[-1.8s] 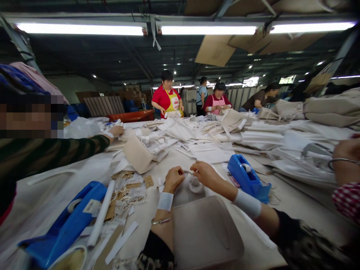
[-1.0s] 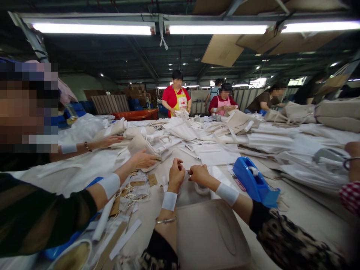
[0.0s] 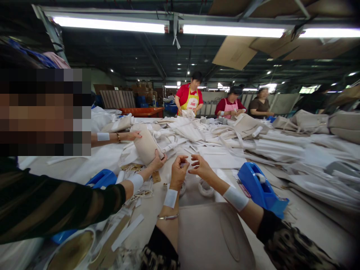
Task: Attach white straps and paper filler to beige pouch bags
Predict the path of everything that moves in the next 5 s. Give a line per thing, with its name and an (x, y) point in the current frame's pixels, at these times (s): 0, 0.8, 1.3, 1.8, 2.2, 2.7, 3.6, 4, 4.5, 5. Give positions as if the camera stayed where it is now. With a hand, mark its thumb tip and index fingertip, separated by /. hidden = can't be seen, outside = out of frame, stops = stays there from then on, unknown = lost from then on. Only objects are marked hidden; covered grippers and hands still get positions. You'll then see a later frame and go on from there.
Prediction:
white tissue paper strip: (189, 165) (189, 170) (188, 170) (189, 204) (196, 221) (197, 217) outside outside (202, 262) (198, 227)
left hand: (190, 163)/(188, 158) (189, 184)/(188, 176) unknown
right hand: (189, 171)/(189, 159) (189, 164)/(186, 166) (192, 162)/(183, 162) (198, 209)/(187, 216) (202, 248)/(193, 246) (211, 262)/(193, 250) outside outside outside (201, 224)/(202, 230)

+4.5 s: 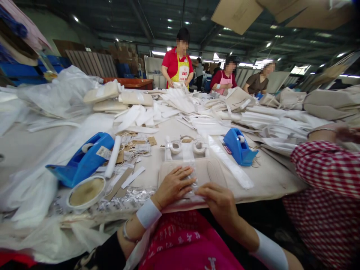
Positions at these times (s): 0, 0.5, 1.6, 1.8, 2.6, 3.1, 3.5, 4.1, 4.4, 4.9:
white tissue paper strip: (192, 186) (189, 169) hidden hidden (192, 168) (191, 171) (190, 175) (191, 175) (191, 168) (190, 173)
piece of clear tape: hidden hidden hidden (248, 138) (258, 157) (211, 165) (182, 164) (181, 167) hidden hidden
left hand: (190, 189)/(197, 179) (186, 184)/(189, 162) unknown
right hand: (201, 193)/(195, 198) (191, 168)/(192, 171) (253, 132)/(253, 131) (250, 133)/(249, 135) (258, 159)/(256, 162) (223, 174)/(223, 181) (188, 165)/(188, 167) (182, 165)/(184, 166) (186, 145)/(184, 145) (190, 166)/(186, 159)

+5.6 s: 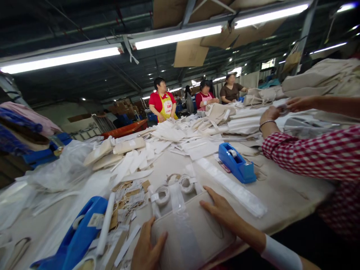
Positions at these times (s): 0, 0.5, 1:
beige pouch bag: (190, 236) (199, 217) (203, 203)
left hand: (160, 228)/(156, 218) (193, 182)/(206, 176) (196, 185)/(206, 181)
right hand: (203, 200)/(203, 186) (221, 217)/(217, 201) (217, 200)/(213, 197)

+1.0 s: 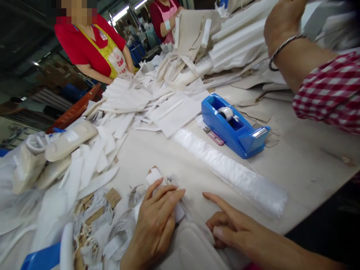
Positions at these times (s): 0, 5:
beige pouch bag: (188, 251) (187, 189)
left hand: (170, 211)/(187, 194) (188, 198)/(183, 207)
right hand: (211, 230)/(203, 196) (200, 188)/(186, 171)

